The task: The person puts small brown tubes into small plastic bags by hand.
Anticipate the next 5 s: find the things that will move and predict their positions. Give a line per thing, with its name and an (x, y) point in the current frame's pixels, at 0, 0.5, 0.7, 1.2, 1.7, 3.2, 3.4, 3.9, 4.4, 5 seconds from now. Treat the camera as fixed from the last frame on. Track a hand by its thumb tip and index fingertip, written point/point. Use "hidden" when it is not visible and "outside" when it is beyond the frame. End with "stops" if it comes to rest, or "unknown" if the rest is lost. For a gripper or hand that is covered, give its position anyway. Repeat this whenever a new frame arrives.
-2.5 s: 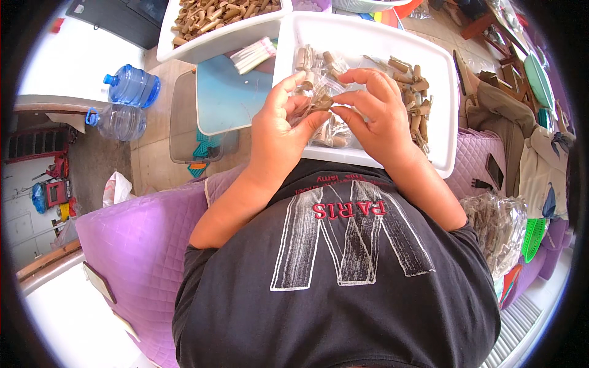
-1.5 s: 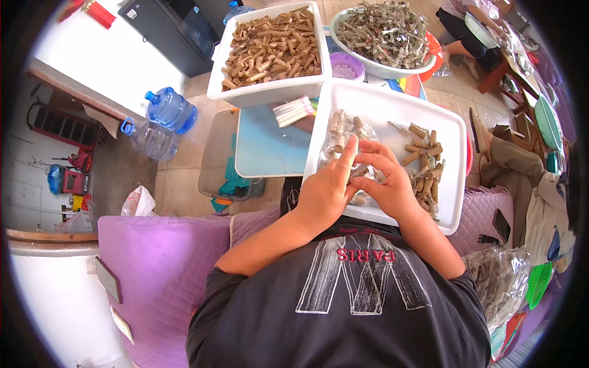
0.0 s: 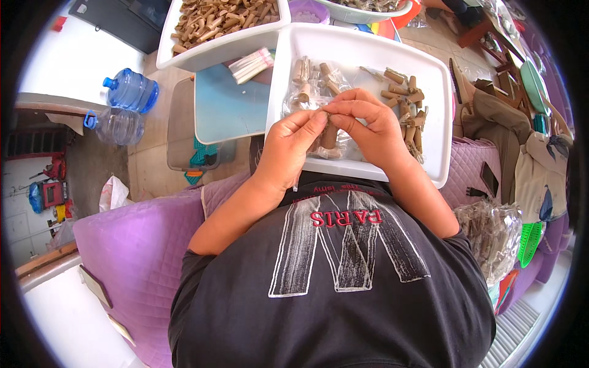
small brown tube with string: hidden hidden hidden hidden hidden (397, 56) (392, 49) (411, 56) (376, 92) (347, 96)
small brown tube with string: hidden hidden hidden hidden hidden (366, 68) (355, 93) (375, 132) (367, 145) hidden
left hand: (323, 117)/(331, 115) (317, 114)/(323, 108) (326, 120)/(333, 112) (319, 120)/(323, 114) (312, 114)/(319, 109) (292, 96)/(270, 54) (355, 116)/(331, 66) (381, 103)/(382, 95) (376, 81)/(383, 87) (366, 75)/(364, 75)
right hand: (337, 122)/(330, 109) (342, 115)/(339, 107) (335, 115)/(332, 103) (394, 62)/(383, 61) (344, 116)/(342, 113) (397, 74)/(398, 64) (391, 67)/(386, 59) (412, 72)/(405, 62) (386, 100)/(382, 81) (398, 84)/(392, 77)

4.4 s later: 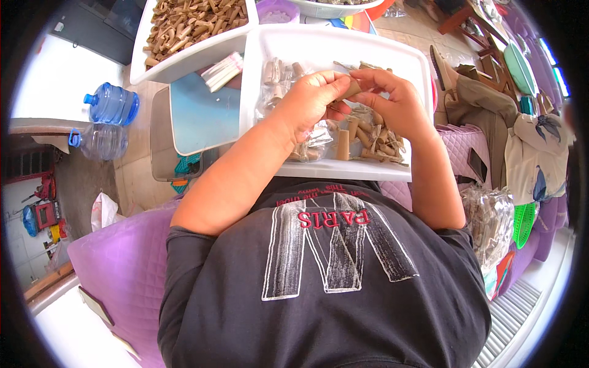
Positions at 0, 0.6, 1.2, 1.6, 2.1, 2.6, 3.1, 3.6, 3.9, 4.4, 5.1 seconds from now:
small brown tube with string: (350, 89) (318, 97) (330, 101) (339, 105) (348, 113) (340, 110) (318, 120) (313, 115) (325, 103) (316, 104) (323, 96)
small brown tube with string: (343, 144) hidden hidden hidden (373, 130) (361, 127) (385, 126) (377, 122) (368, 119) (353, 114) (332, 107)
left hand: (348, 78)/(356, 84) (336, 73)/(335, 73) (350, 101)/(347, 86) (338, 87)/(341, 91) (325, 84)/(328, 91) (333, 107)/(334, 108) (332, 108)/(330, 113) (324, 93)/(335, 97) (318, 82)/(325, 90) (342, 114)/(323, 90) (339, 111)/(308, 73)
right hand: (360, 97)/(355, 77) (372, 79)/(366, 72) (370, 75)/(363, 72) (362, 86)/(358, 89) (380, 90)/(373, 97) (382, 79)/(367, 83) (375, 83)/(361, 93) (370, 78)/(362, 87) (359, 85)/(352, 88) (366, 75)/(360, 80) (369, 66)/(362, 69)

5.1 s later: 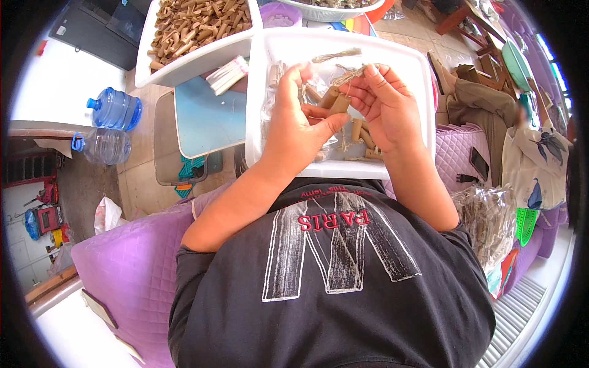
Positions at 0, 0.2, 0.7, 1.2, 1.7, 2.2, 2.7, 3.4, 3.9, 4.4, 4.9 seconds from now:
small brown tube with string: (329, 98) (320, 100) (318, 99) (322, 97) (314, 96) (324, 105) (322, 104) (323, 129) (324, 149) (305, 135) (299, 136)
small brown tube with string: (338, 108) (336, 108) (334, 115) (318, 107) (323, 106) (334, 110) (341, 90) (353, 58) (365, 49) (371, 46) (358, 62)
left hand: (344, 111)/(313, 75) (345, 122)/(324, 92) (334, 106)/(319, 93) (335, 109)/(335, 94) (314, 101)/(315, 82) (341, 117)/(340, 96) (337, 105)/(337, 91) (330, 103)/(328, 92) (332, 91)/(330, 95) (320, 79)/(332, 93) (315, 78)/(324, 89)
right hand: (372, 68)/(366, 71) (368, 70)/(363, 74) (362, 69)/(357, 73) (367, 67)/(361, 72) (364, 68)/(355, 74) (363, 71)/(358, 74) (368, 85)/(362, 87) (372, 111)/(378, 108) (382, 117)/(388, 116) (374, 114)/(380, 110) (371, 117)/(375, 111)

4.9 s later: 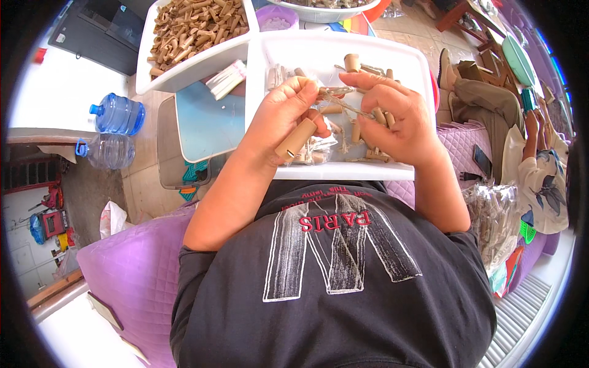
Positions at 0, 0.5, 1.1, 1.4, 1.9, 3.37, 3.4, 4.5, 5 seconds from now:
small brown tube with string: (296, 139) (296, 136) (305, 128) (313, 123) (324, 106) hidden hidden hidden hidden
small brown tube with string: (352, 63) (362, 53) (337, 146) (322, 138) (362, 97) (340, 114) (340, 114) (347, 98) (317, 89)
small clear plastic bag: hidden hidden hidden hidden hidden hidden hidden (200, 92) (277, 124)
left hand: (310, 82)/(321, 92) (307, 77)/(319, 89) (304, 76)/(310, 85) (309, 77)/(315, 86) (313, 58)/(321, 64) (338, 118)/(329, 113) (338, 119)/(329, 114) (195, 97)/(195, 95) (260, 112)/(259, 115)
right hand: (368, 118)/(372, 112) (359, 114)/(362, 107) (337, 117)/(335, 93) (342, 103)/(336, 106) (399, 80)/(392, 74) (345, 119)/(339, 101) (344, 119)/(339, 102) (364, 98)/(357, 88) (336, 98)/(331, 76)

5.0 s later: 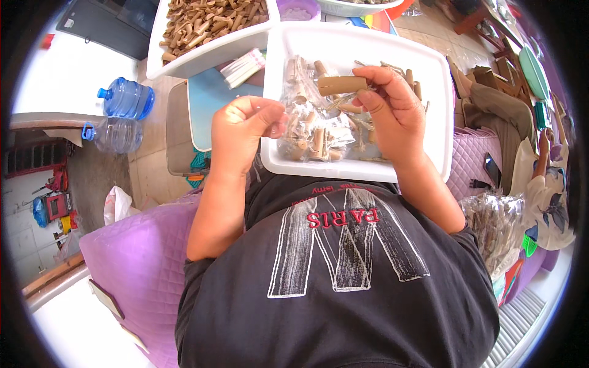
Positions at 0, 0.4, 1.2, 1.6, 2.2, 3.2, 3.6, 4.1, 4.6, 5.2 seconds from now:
small brown tube with string: (341, 86) (341, 94) (331, 114) (335, 124) (330, 117) (322, 141) (327, 136) (329, 144) (321, 134) (324, 140)
small clear plastic bag: (296, 118) (311, 120) (322, 119) (329, 131) (330, 121) (324, 135) (329, 128) (331, 143) (327, 129) (329, 134)
left hand: (280, 104)/(277, 107) (298, 117)/(297, 116) (318, 119)/(313, 108) (327, 130)/(326, 105) (328, 118)/(322, 102) (322, 110)/(333, 110) (322, 110)/(330, 105) (331, 122)/(336, 117) (316, 111)/(320, 102) (305, 117)/(318, 112)
right hand: (360, 97)/(358, 73) (363, 100)/(358, 81) (346, 120)/(343, 105) (349, 121)/(343, 106) (348, 121)/(341, 109) (340, 129)/(334, 122) (347, 100)/(345, 86) (334, 116)/(330, 109) (380, 78)/(370, 78) (351, 109)/(345, 109)

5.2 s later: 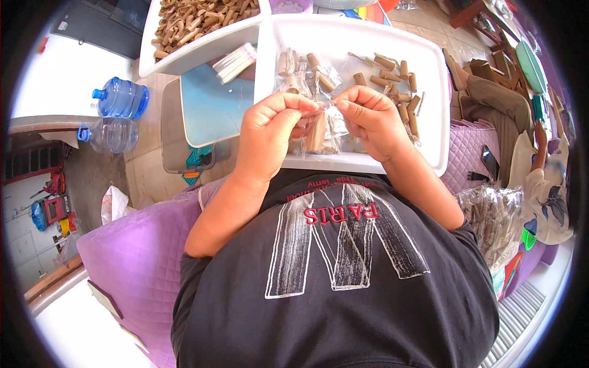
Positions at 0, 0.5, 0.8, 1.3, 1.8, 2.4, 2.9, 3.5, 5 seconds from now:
small brown tube with string: (316, 132) (315, 118) (310, 135) stops
small clear plastic bag: (321, 125) (320, 114) (314, 136) stops
small brown tube with string: hidden hidden (361, 83) (361, 83) (344, 100) (336, 100) (335, 99) (338, 98) (318, 82)
left hand: (297, 109)/(310, 104) (305, 92)/(306, 89) (279, 82)/(279, 68) (295, 89)/(294, 75) (362, 115)/(355, 94) (328, 89)/(338, 97) (324, 98)/(321, 89) (229, 68)/(216, 77) (251, 106)/(248, 104)
right hand: (343, 100)/(337, 100) (344, 86)/(339, 88) (380, 88)/(376, 79) (367, 103)/(372, 98) (388, 66)/(376, 62) (357, 103)/(352, 87) (344, 110)/(338, 89) (347, 99)/(339, 87) (337, 93)/(330, 72)

